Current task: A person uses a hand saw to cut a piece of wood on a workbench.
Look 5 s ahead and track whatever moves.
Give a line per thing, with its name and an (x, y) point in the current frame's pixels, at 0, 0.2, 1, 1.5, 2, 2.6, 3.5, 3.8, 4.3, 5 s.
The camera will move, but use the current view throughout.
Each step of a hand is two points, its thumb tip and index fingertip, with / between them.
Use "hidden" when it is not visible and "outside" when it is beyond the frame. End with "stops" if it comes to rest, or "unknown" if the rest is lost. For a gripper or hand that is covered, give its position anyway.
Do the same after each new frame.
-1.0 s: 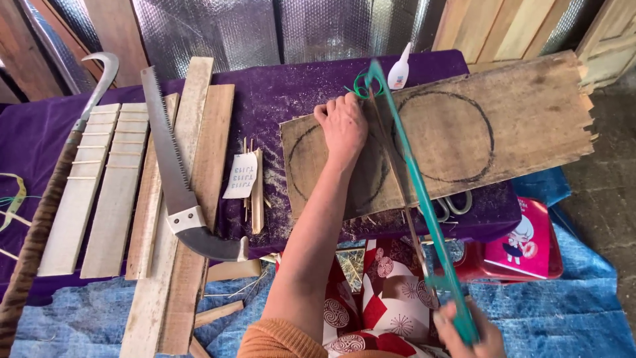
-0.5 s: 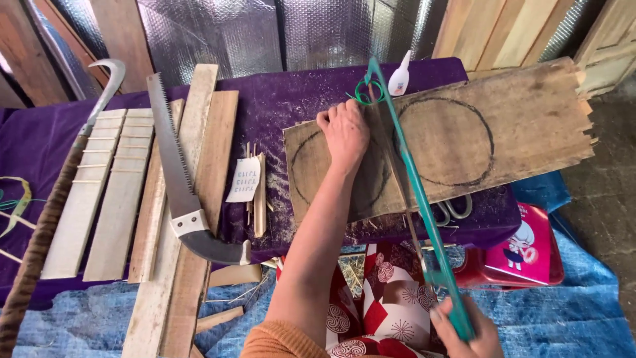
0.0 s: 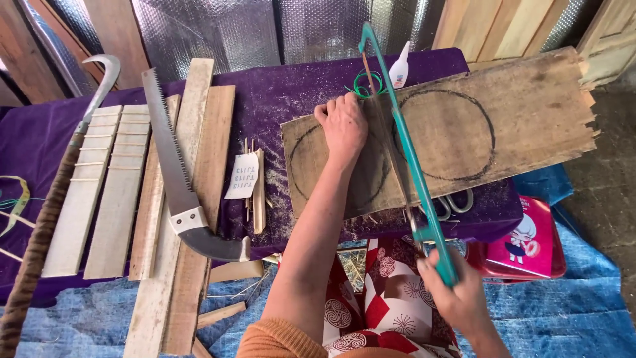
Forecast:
teal hacksaw: (407, 151) (405, 148) (406, 144) (416, 185) (412, 157) (418, 178) (425, 202) (406, 147) (427, 204) (418, 182)
right hand: (422, 268)/(425, 272) (422, 272)/(429, 277) (419, 255)/(429, 260) (429, 317)/(433, 320) (426, 274)/(429, 277) unknown

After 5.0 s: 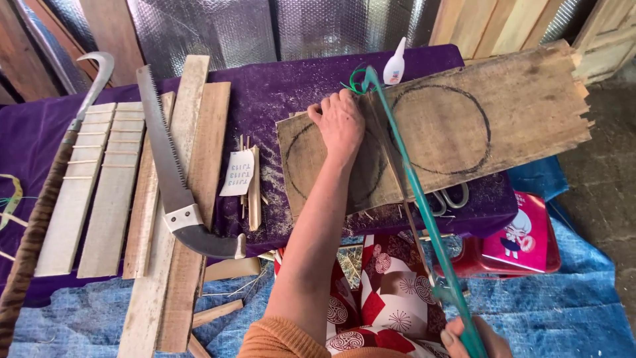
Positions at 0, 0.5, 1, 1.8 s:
teal hacksaw: (415, 178) (406, 158) (426, 201) hidden

